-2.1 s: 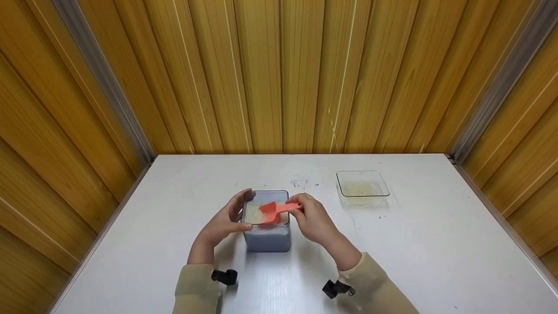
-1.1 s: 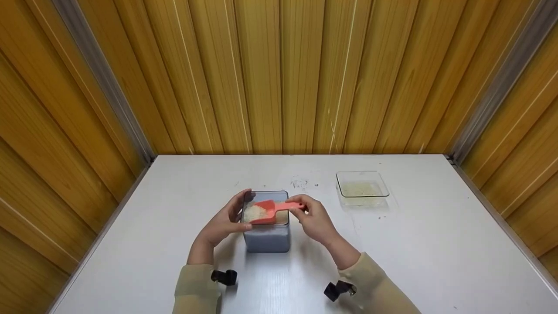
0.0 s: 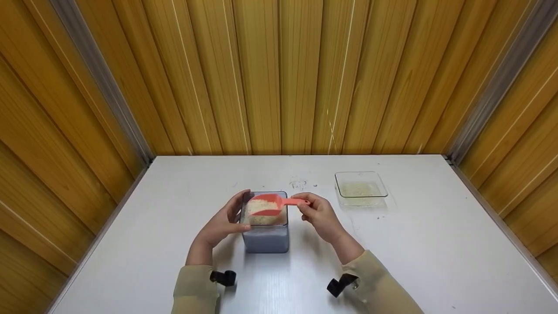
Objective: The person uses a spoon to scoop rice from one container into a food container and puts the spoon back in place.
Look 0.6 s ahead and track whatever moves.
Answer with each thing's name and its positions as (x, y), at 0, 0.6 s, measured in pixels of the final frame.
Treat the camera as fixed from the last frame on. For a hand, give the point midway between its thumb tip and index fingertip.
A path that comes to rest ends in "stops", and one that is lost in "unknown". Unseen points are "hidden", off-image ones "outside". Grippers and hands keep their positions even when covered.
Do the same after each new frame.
red plastic scoop: (276, 204) (293, 190)
right hand: (298, 204) (316, 192)

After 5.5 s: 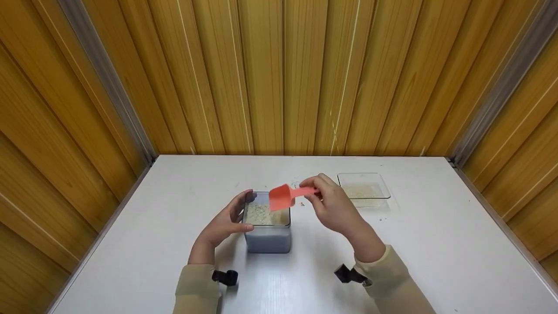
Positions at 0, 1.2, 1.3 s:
red plastic scoop: (288, 195) (280, 207) (280, 206)
right hand: (307, 195) (292, 205) (292, 204)

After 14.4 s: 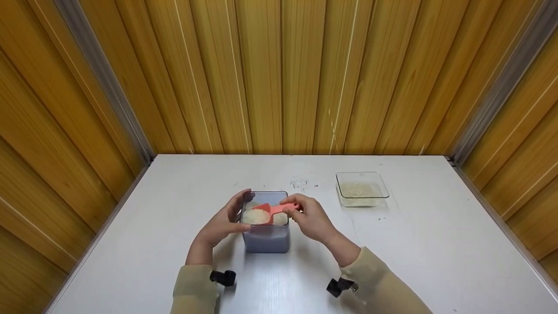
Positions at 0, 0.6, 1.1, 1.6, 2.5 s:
red plastic scoop: (269, 212) (273, 210) (275, 208) (279, 206) (321, 183)
right hand: (286, 210) (295, 208) (297, 207) (299, 206) (345, 185)

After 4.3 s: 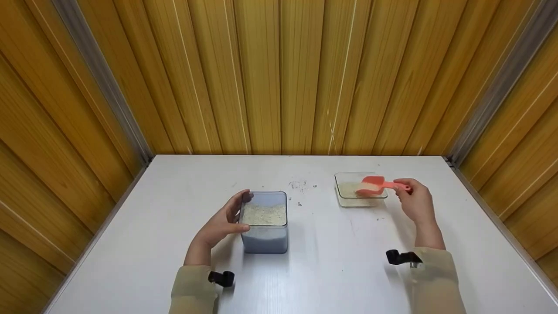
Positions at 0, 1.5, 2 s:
red plastic scoop: (379, 185) (375, 166) (359, 166)
right hand: (400, 185) (399, 173) (384, 172)

